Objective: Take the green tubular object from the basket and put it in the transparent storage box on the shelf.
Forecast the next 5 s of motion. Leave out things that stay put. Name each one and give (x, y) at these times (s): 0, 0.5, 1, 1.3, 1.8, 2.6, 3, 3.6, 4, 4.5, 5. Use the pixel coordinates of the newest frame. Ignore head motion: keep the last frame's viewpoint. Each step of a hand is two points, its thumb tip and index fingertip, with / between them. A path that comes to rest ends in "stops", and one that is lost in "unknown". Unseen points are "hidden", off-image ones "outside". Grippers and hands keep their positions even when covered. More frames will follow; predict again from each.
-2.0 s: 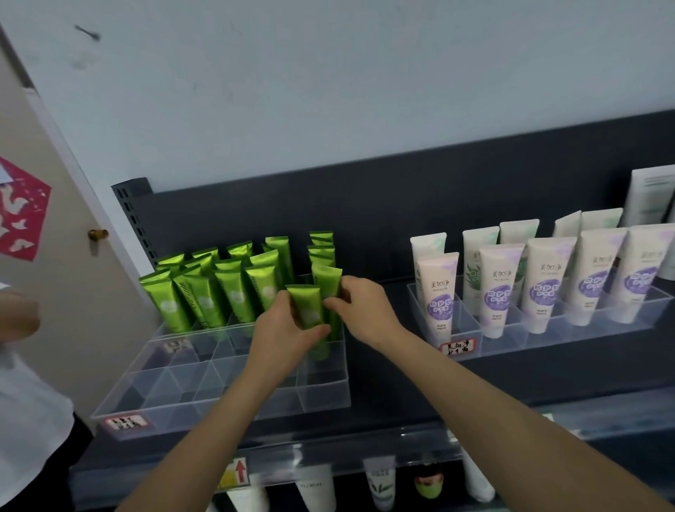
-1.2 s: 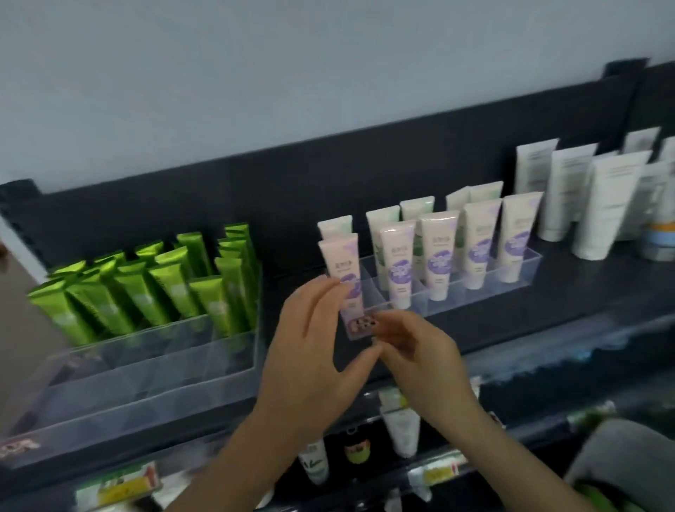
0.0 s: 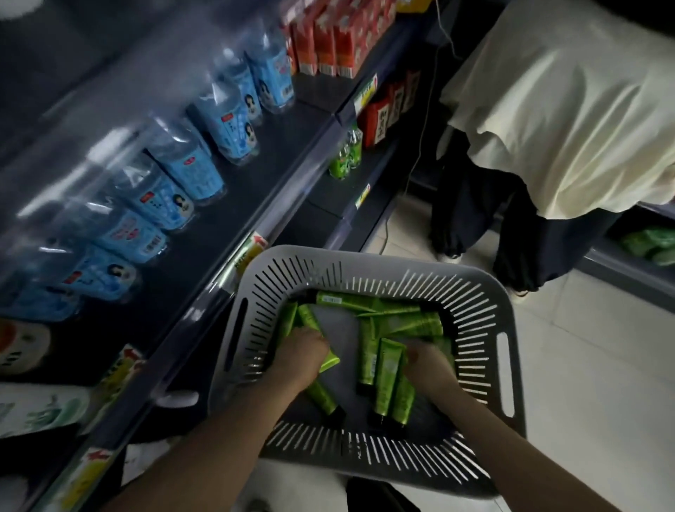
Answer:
green tube with black cap: (314, 329) (323, 357) (330, 301) (290, 276) outside hidden hidden hidden hidden hidden hidden
green tube with black cap: (367, 350) (364, 334) (367, 351) (350, 311) outside hidden hidden hidden hidden hidden hidden
left hand: (313, 354)/(318, 349) (311, 342)/(312, 345) (322, 311)/(323, 300) (295, 288)/(282, 274) unknown
right hand: (405, 369)/(398, 360) (358, 356)/(371, 354) (360, 364)/(361, 357) (342, 329)/(338, 310) unknown

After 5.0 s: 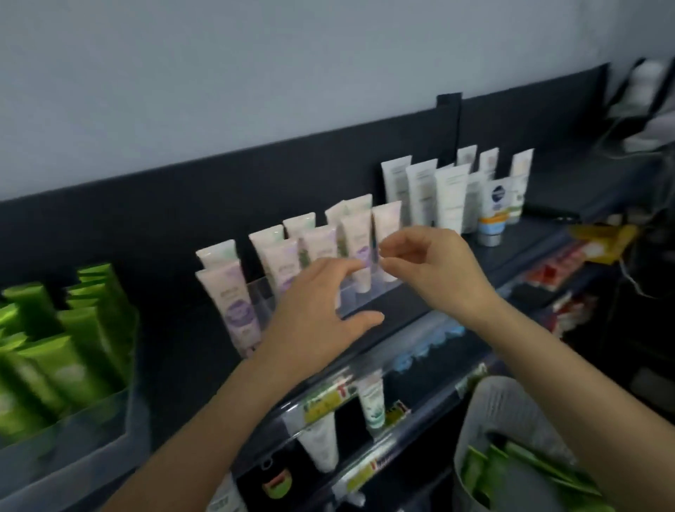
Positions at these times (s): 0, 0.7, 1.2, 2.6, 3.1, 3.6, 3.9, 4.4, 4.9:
green tube with black cap: outside outside outside (517, 321) (268, 288) outside outside outside hidden
green tube with black cap: outside outside outside (542, 334) (307, 293) (37, 354) outside outside outside
left hand: (385, 312)/(368, 262) (572, 456)/(561, 445) outside (524, 334)/(524, 318) (284, 295)/(284, 266) outside outside outside outside
right hand: (382, 261)/(379, 251) outside outside (538, 330)/(519, 313) (309, 288)/(302, 272) (36, 314)/(45, 303) outside outside outside

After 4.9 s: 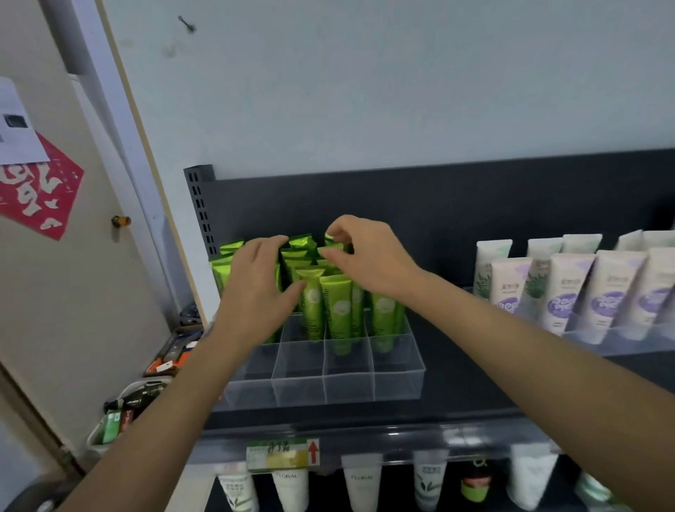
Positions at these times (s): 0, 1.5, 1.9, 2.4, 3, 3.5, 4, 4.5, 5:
green tube with black cap: outside outside outside outside outside outside (574, 296) (306, 275) (223, 300)
green tube with black cap: outside outside outside outside outside outside (604, 312) (352, 287) (269, 295)
left hand: (305, 280)/(286, 234) outside outside outside outside outside (569, 312)/(569, 282) (317, 281)/(308, 268) (232, 305)/(226, 289)
right hand: (322, 247)/(327, 230) outside outside outside outside outside (595, 311)/(576, 300) (342, 293)/(346, 277) (263, 297)/(273, 294)

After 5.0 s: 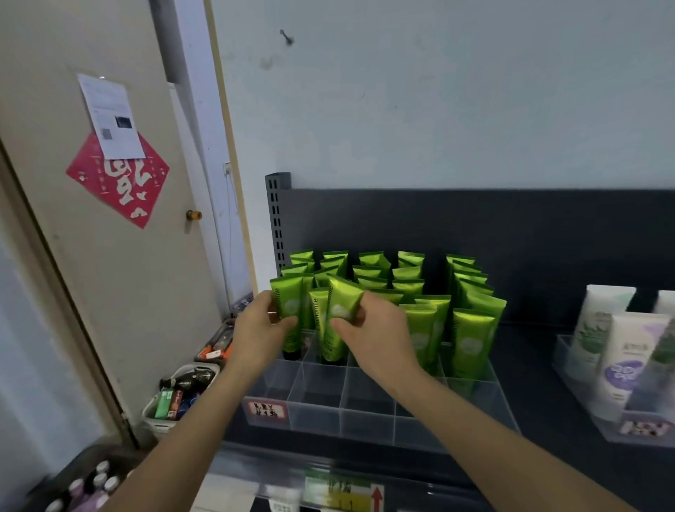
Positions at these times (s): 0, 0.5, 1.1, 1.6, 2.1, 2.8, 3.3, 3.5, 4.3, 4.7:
green tube with black cap: (340, 317) (329, 296) (323, 296) stops
left hand: (295, 319)/(291, 302) (301, 328)/(274, 297) (496, 335)/(474, 313) outside outside outside outside outside outside outside
right hand: (331, 318)/(341, 315) (319, 338)/(330, 321) (512, 331)/(521, 294) outside unknown

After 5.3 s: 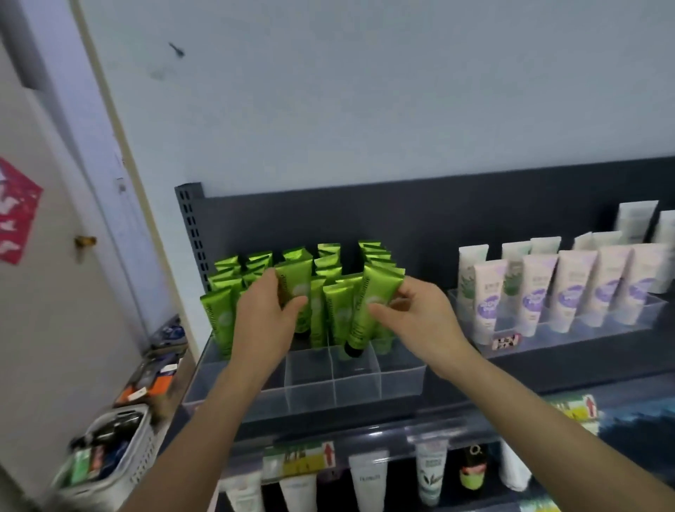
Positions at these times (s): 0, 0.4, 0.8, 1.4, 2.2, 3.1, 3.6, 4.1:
green tube with black cap: (296, 292) (304, 313) (308, 319) (307, 308) stops
green tube with black cap: (371, 306) (354, 322) (347, 331) (340, 299) stops
left hand: (306, 292)/(289, 295) (307, 315)/(292, 307) (310, 319)/(278, 275) (383, 335)/(364, 299) outside outside outside outside
right hand: (366, 305)/(367, 299) (351, 321)/(355, 322) (341, 327)/(358, 332) (400, 349)/(404, 328) outside outside outside outside

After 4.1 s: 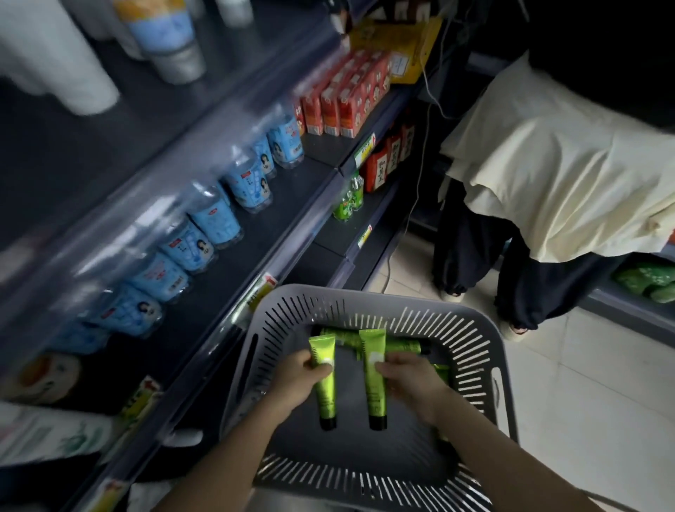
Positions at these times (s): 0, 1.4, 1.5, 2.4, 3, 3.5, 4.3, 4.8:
green tube with black cap: (344, 337) (344, 337) (344, 337) (344, 337) (344, 337) (344, 337) (344, 337) (358, 341)
green tube with black cap: (403, 345) (403, 345) (403, 345) (403, 345) (403, 345) (403, 345) (403, 345) (384, 346)

